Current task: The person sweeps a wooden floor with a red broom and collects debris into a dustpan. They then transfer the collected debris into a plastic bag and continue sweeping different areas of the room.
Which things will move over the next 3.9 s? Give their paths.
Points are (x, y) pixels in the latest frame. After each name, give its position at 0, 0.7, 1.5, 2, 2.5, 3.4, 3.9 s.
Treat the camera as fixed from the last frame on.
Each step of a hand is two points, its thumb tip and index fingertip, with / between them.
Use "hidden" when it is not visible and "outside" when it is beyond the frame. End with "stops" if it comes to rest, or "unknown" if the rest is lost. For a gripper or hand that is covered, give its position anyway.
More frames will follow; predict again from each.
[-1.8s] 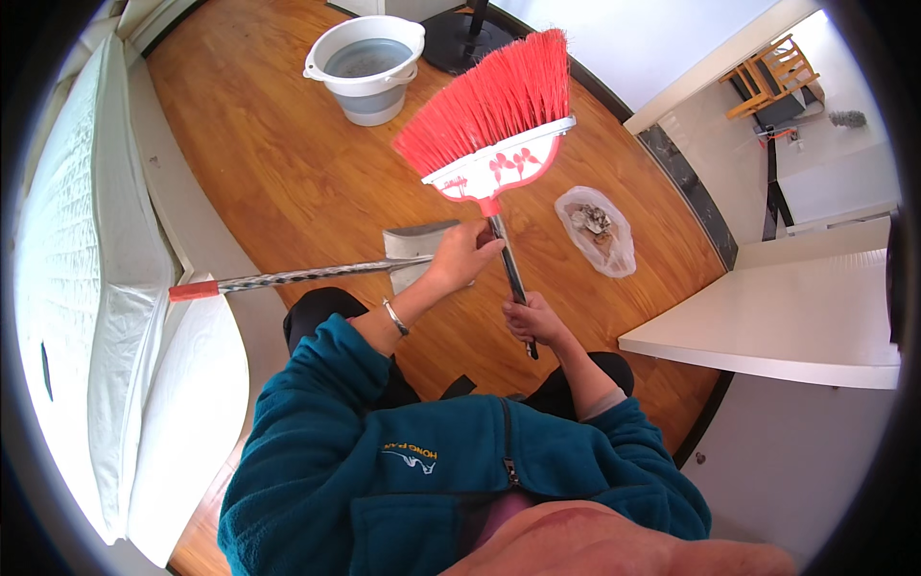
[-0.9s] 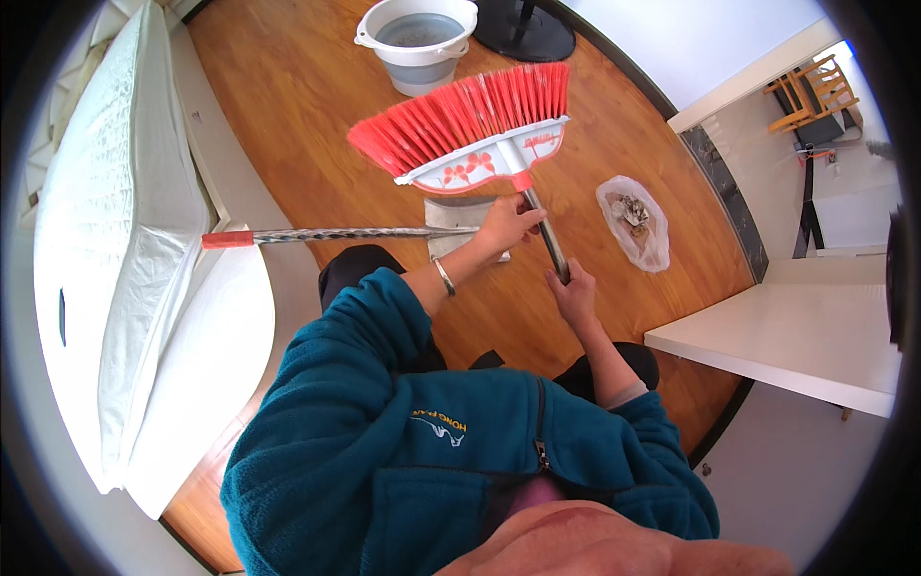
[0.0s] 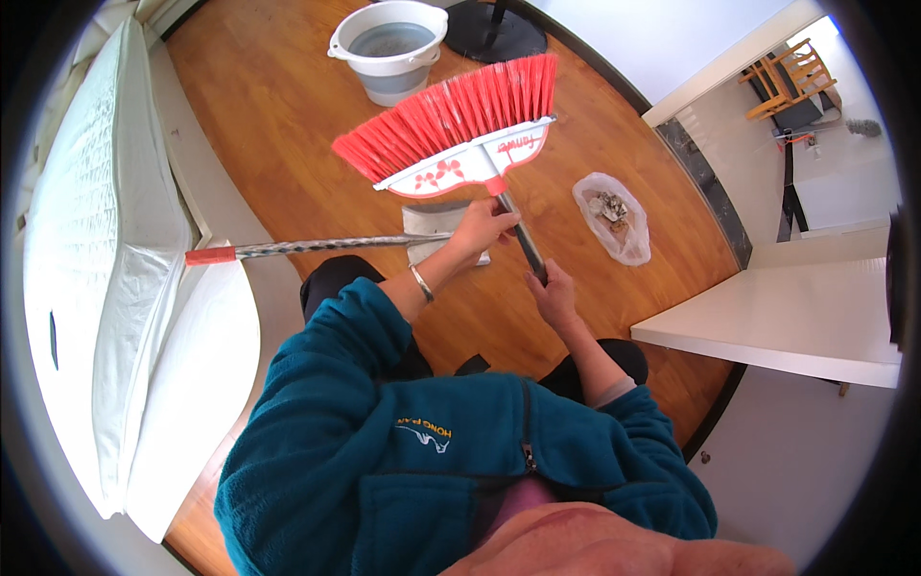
red and white broom: (465, 156) (464, 151) (451, 157) (449, 158) (437, 147) (478, 195) (492, 191)
left hand: (517, 214)/(517, 218) (489, 210)/(486, 211) (471, 214)/(467, 215) (470, 215)/(465, 216) (466, 202)/(463, 204) (498, 252)/(495, 252) (510, 249)/(507, 249)
right hand: (527, 274)/(542, 280) (578, 222)/(575, 228) (598, 107)/(598, 111) (629, 87)/(631, 94) (651, 150)/(655, 155) (624, 198)/(629, 188) (616, 122)/(603, 130)

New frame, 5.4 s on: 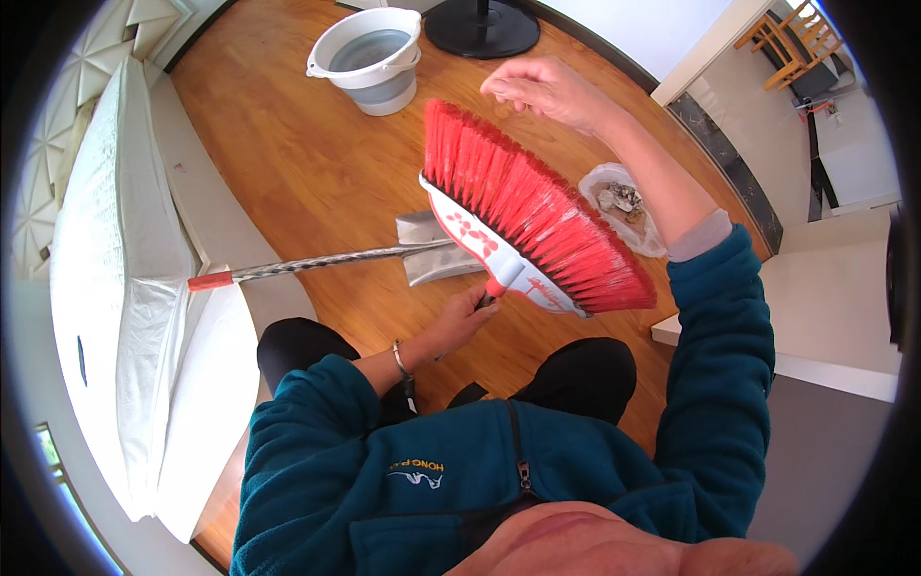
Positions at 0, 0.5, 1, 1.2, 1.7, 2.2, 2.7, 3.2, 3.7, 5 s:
red and white broom: (507, 248) (519, 245) (458, 214) (437, 219) (456, 221) (469, 219) (467, 219) (460, 213) (458, 217) (461, 208)
left hand: (499, 305)/(502, 300) (501, 307)/(498, 303) (470, 279)/(467, 279) (458, 283)/(455, 283) (468, 282)/(464, 282) (477, 278)/(473, 280) (475, 279)/(472, 279) (471, 280)/(468, 280) (472, 281)/(468, 282) (471, 269)/(468, 269)
right hand: (490, 88)/(487, 95) (444, 101)/(469, 98) (632, 178)/(638, 185) (638, 211)/(639, 213) (617, 217)/(619, 218) (539, 139)/(554, 147) (538, 131)/(548, 131) (646, 206)/(654, 212) (653, 232)/(656, 234) (651, 166)/(655, 182)

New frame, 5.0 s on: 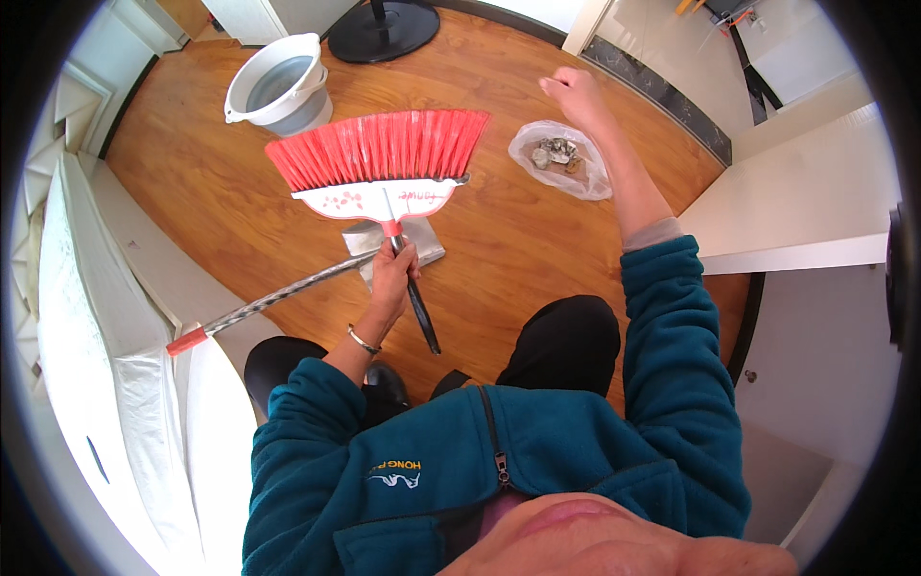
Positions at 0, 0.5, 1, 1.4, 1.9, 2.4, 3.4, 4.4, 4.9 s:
red and white broom: (383, 190) (303, 212) (364, 208) (417, 201) (420, 202) (409, 202) (411, 202) (404, 201) (411, 204)
left hand: (412, 244)/(409, 245) (355, 242)/(365, 262) (407, 271)/(415, 265) (438, 274)/(449, 270) stops
right hand: (541, 82)/(553, 96) (582, 157)/(591, 164) (571, 159)/(580, 156) (537, 77)/(538, 79) (392, 86)/(413, 88) (575, 131)/(586, 136) (582, 117)/(592, 123) (594, 122)/(592, 126) (520, 81)/(521, 83)

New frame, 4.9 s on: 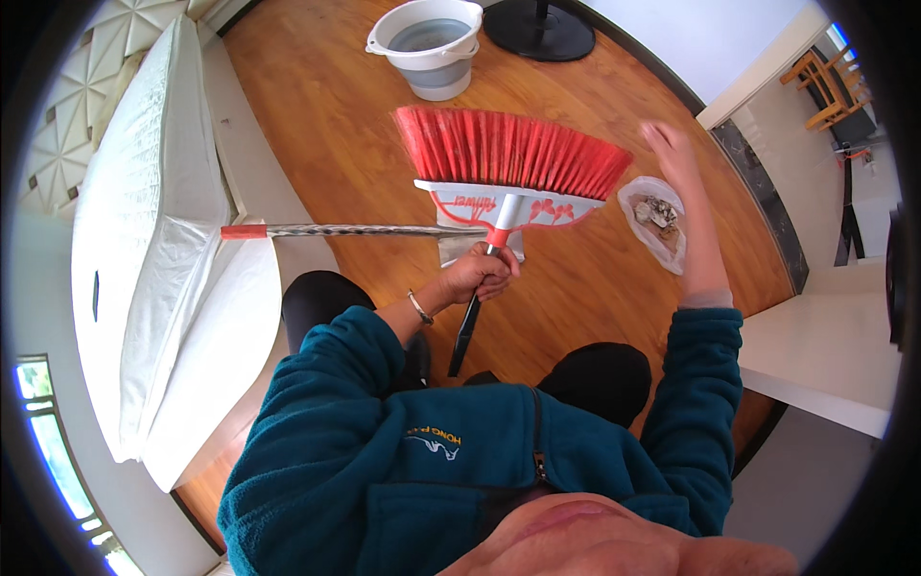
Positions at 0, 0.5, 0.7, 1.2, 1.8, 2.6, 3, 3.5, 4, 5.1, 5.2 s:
red and white broom: (508, 199) (525, 203) (525, 203) (526, 203) (468, 183) (462, 170) stops
left hand: (507, 272)/(513, 274) (512, 279)/(518, 281) (513, 276)/(519, 279) (511, 274)/(516, 275) (482, 248)/(487, 250) (479, 241)/(487, 243) (484, 241)/(490, 243) (483, 240)/(488, 243) (476, 244)/(481, 247) (474, 240)/(481, 243) unknown
right hand: (645, 130)/(644, 132) (446, 78)/(458, 81) (459, 60)/(466, 60) (504, 76)/(515, 78) (673, 210)/(678, 218) (668, 209)/(675, 211) (643, 188)/(650, 185) (647, 214)/(651, 219) (625, 126)/(625, 122) (672, 222)/(674, 224) (661, 206)/(665, 207)

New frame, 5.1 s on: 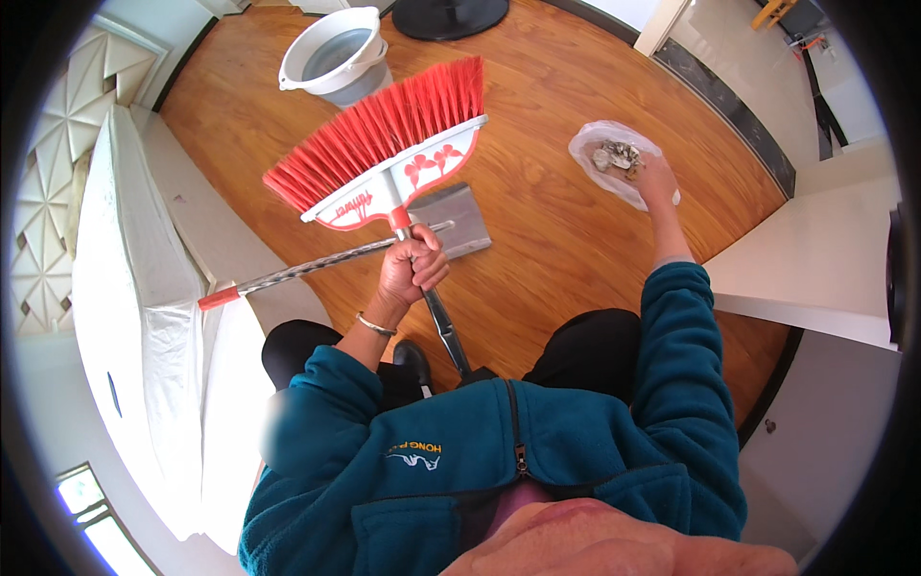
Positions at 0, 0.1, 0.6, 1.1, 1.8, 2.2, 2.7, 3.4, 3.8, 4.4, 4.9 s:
red and white broom: (391, 173) (392, 173) (395, 172) (392, 173) (393, 174) (394, 174) (390, 178) (398, 171) (424, 161) (442, 162) (444, 138)
right hand: (640, 160)/(644, 160) (623, 146)/(629, 145) (501, 71)/(502, 68) (503, 75)/(503, 71) (526, 64)/(527, 67) (489, 71)/(494, 70) (647, 155)/(650, 160) (527, 116)/(534, 117) (396, 117)/(404, 114) (585, 77)/(593, 91) (532, 183)/(526, 177)

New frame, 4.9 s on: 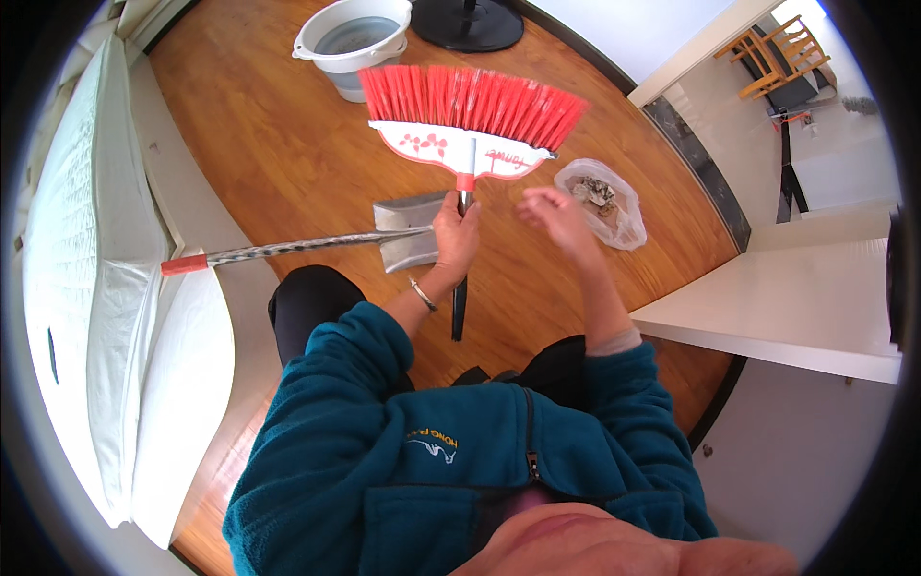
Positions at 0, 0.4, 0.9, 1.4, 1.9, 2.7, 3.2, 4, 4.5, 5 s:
red and white broom: (465, 144) (456, 131) (532, 112) (510, 144) (512, 145) (542, 94) (511, 90) (276, 115) (267, 137) (263, 124)
left hand: (476, 204)/(471, 208) (489, 193)/(481, 186) (509, 273)/(520, 236) (514, 277)/(527, 254) (508, 272)/(529, 252) (442, 186)/(448, 181) (484, 258)/(486, 257) (336, 244)/(329, 249) (358, 181)/(355, 177) (356, 160)/(350, 154)
right hand: (535, 203)/(528, 197) (479, 254)/(476, 271) (537, 203)/(529, 215) (523, 210)/(519, 216) (523, 209)/(521, 217) (527, 210)/(529, 228) (552, 254)/(541, 280) (522, 164)/(527, 185) (404, 58)/(414, 73) (415, 73)/(415, 77)

